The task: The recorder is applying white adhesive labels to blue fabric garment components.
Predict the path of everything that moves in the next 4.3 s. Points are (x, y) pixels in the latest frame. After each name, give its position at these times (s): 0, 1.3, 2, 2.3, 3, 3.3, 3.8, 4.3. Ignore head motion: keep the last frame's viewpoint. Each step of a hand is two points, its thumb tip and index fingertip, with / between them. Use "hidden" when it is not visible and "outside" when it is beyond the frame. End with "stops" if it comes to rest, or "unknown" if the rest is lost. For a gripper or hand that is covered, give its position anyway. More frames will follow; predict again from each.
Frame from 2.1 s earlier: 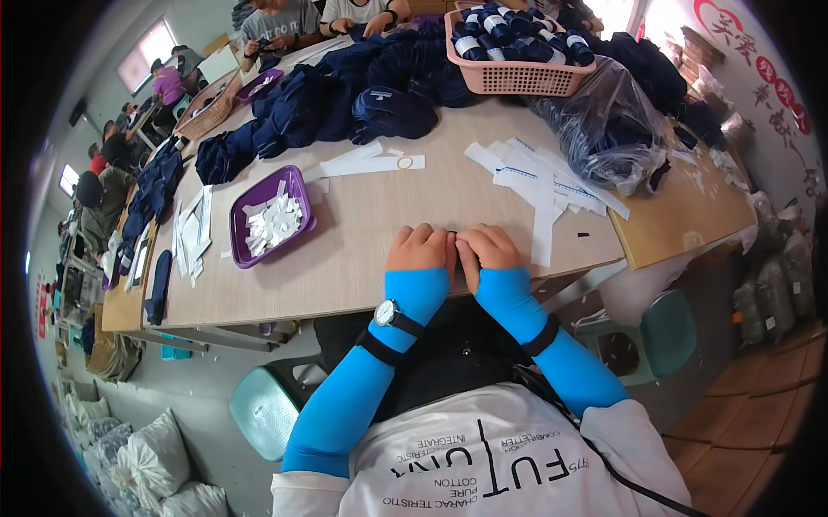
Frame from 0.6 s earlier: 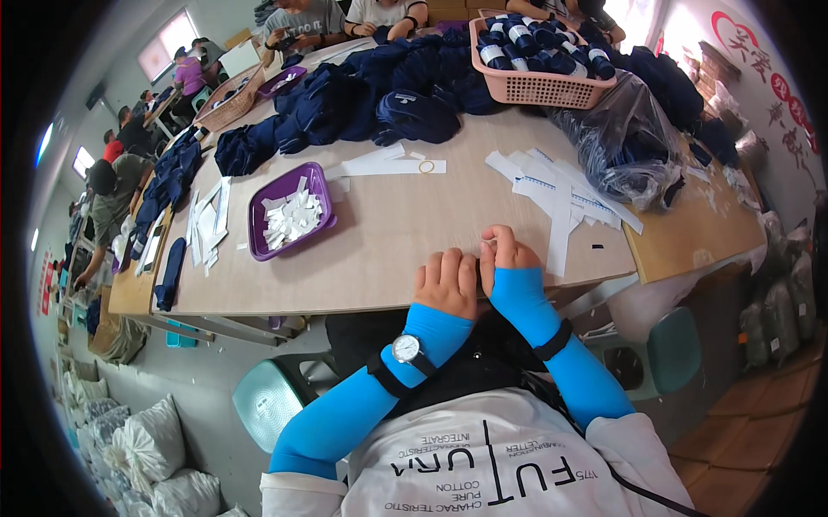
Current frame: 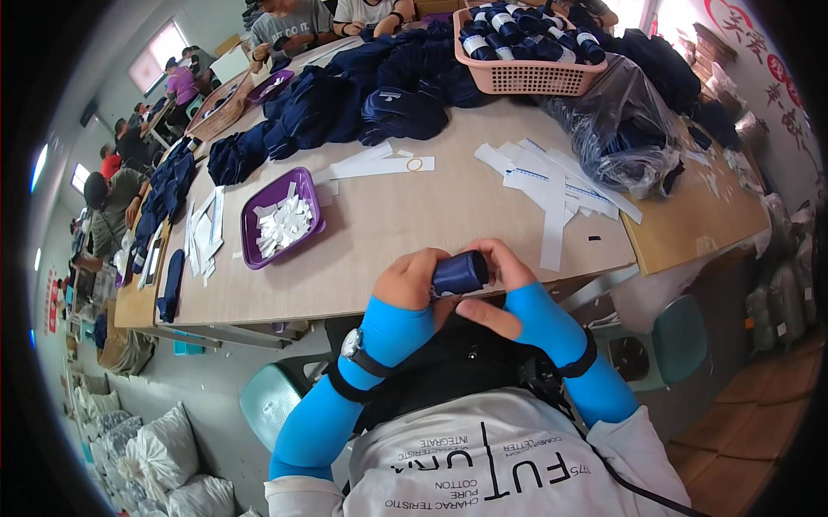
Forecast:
rolled navy fabric bundle with white logo: (458, 273) (481, 278) (515, 286) (577, 277) (600, 259) (578, 257) stops
white paper label strip with blue edge: (554, 222) (554, 222) (554, 222) (554, 222) (524, 250) (511, 249) (479, 249) (429, 234)
left hand: (448, 296)/(445, 262) (482, 310)/(458, 257) (516, 311)/(514, 267) (546, 322)/(548, 260) (523, 301)/(540, 290) (516, 306)/(528, 295) (439, 303)/(463, 289) (474, 278)/(470, 236)
right hand: (462, 290)/(467, 253) (477, 293)/(505, 276) (513, 312)/(501, 259) (574, 293)/(565, 258) (602, 271)/(592, 250) (573, 266)/(571, 246) stops

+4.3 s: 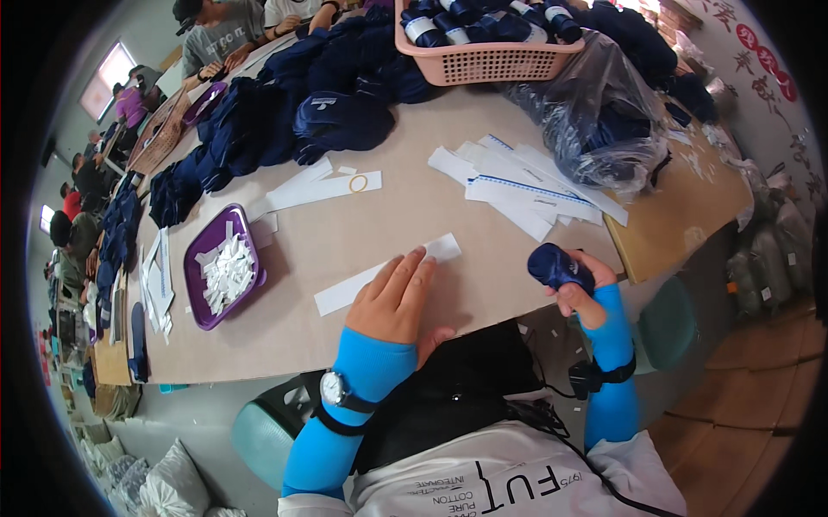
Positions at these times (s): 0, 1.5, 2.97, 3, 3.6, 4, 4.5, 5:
rolled navy fabric bundle with white logo: (559, 270) (334, 18) (331, 12) (338, 7) (343, 91) (351, 80) (329, 57) (324, 47)
white paper label strip with blue edge: (386, 274) (341, 69) (341, 69) (346, 65) (328, 33) (317, 14) (286, 16) (321, 118)
left hand: (444, 316)/(434, 270) (348, 48)/(322, 91) (348, 45)/(334, 55) (351, 45)/(330, 55) (358, 98)/(361, 74) (312, 61)/(345, 59) (326, 104)/(326, 32) (318, 70)/(312, 36)
right hand: (559, 285)/(551, 257) (329, 58)/outside (316, 8)/outside (320, 6)/outside (294, 115)/(323, 36) (316, 106)/(331, 53) (309, 94)/(304, 31) (313, 83)/(326, 10)

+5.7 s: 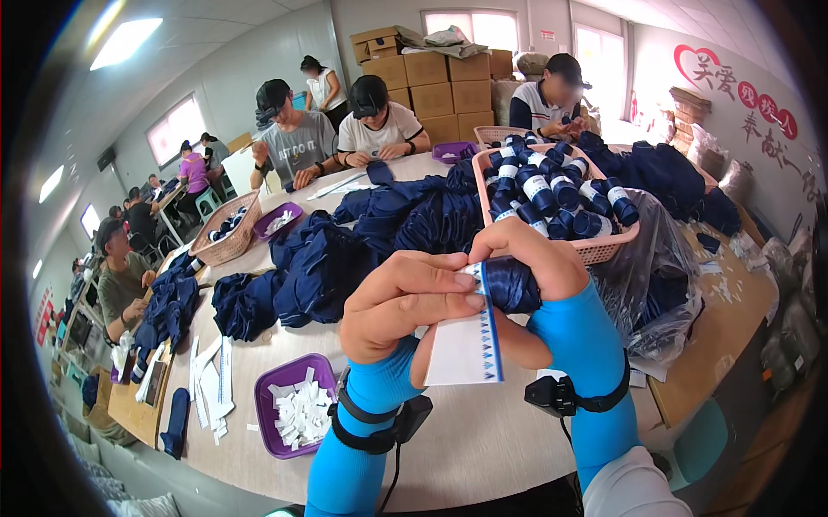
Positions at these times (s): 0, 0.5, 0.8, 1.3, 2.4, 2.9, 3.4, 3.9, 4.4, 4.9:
rolled navy fabric bundle with white logo: (489, 287) (498, 300) (493, 318) (497, 335) (512, 344) (513, 341) (489, 333) (490, 322) (489, 319) (523, 256)
white paper label strip with blue edge: (466, 330) (482, 360) (472, 345) (475, 340) (500, 345) (498, 340) (473, 330) (471, 314) (471, 312) (511, 253)
left hand: (474, 324)/(479, 296) (492, 343)/(487, 308) (486, 347)/(470, 311) (482, 362)/(478, 328) (505, 390)/(505, 366) (505, 391)/(504, 361) (427, 332)/(450, 327) (463, 333)/(466, 311) (476, 335)/(468, 327) (484, 320)/(468, 331)
right hand: (466, 314)/(481, 262) (468, 340)/(493, 266) (472, 356)/(491, 276) (457, 399)/(494, 296) (474, 405)/(505, 306) (473, 400)/(502, 305) (468, 368)/(476, 302) (466, 355)/(483, 292) (468, 353)/(487, 291) (502, 285)/(533, 225)

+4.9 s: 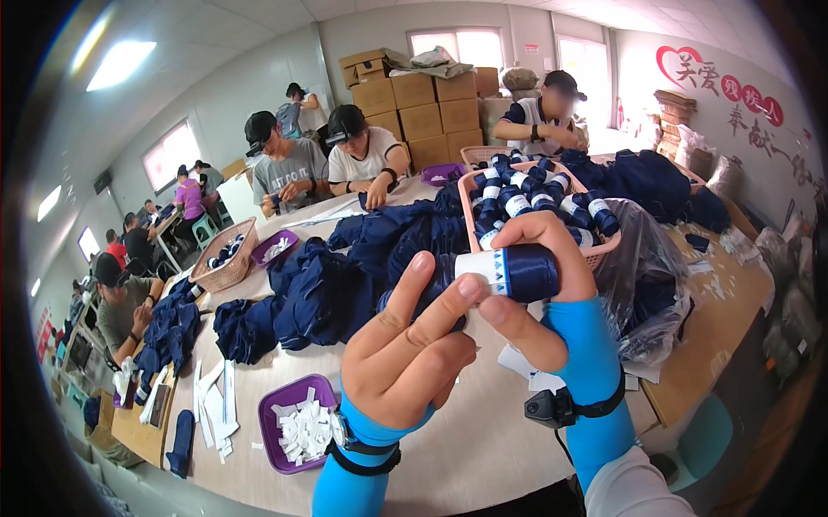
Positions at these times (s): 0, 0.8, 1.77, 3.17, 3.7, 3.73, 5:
rolled navy fabric bundle with white logo: (494, 275) (554, 191) (559, 187) hidden hidden hidden hidden
white paper label strip with blue edge: (483, 273) (556, 188) (559, 187) hidden hidden hidden hidden
flat navy socks: hidden hidden hidden (398, 310) (405, 266) (412, 267) (423, 439)
left hand: (464, 334)/(449, 345) (378, 305)/(384, 311) (317, 388)/(324, 390) (309, 471)/(285, 450) (311, 470)/(284, 449) (310, 468)/(283, 448) (376, 451)/(359, 431)
right hand: (474, 303)/(502, 247) (535, 240)/(555, 184) (568, 205)/(582, 174) (385, 322)/(385, 313) (390, 193)/(390, 191) (396, 191)/(395, 192) (491, 444)/(477, 437)

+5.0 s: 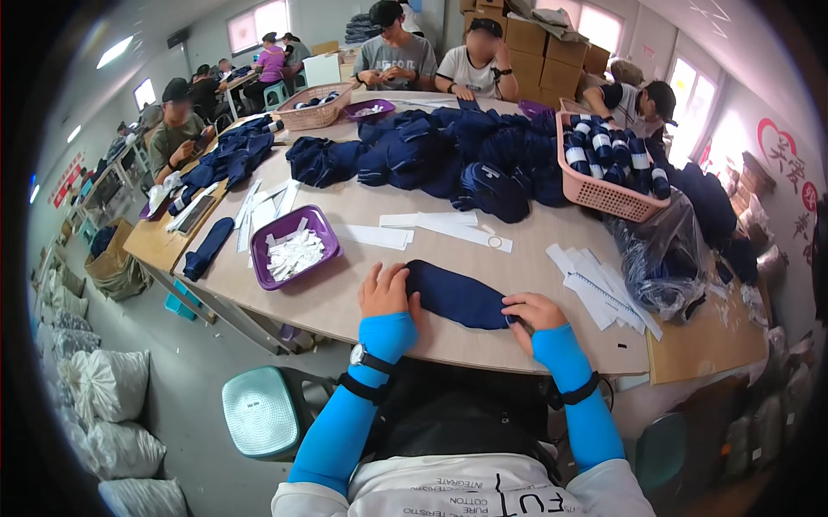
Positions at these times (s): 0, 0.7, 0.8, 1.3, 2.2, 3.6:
left hand: (410, 296)/(405, 269) (418, 286)/(420, 261) (415, 286)/(416, 264) (410, 291)/(413, 272) (416, 285)/(412, 274) (441, 278)/(438, 260)
right hand: (512, 326)/(505, 312) (524, 331)/(523, 321) (526, 329)/(526, 319) (525, 335)/(519, 330) (528, 345)/(514, 334) (536, 333)/(534, 313)

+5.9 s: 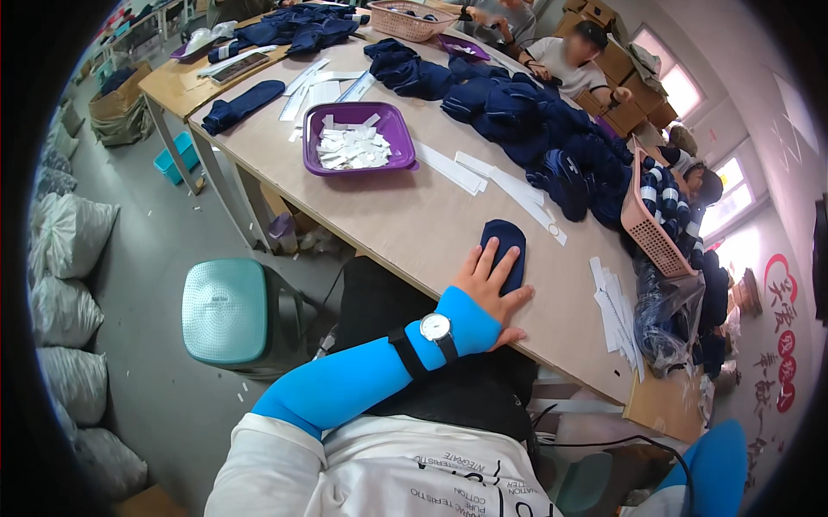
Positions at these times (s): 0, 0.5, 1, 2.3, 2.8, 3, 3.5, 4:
navy eye mask: hidden hidden hidden (589, 261) (562, 266) (562, 286) (548, 269) (555, 272)

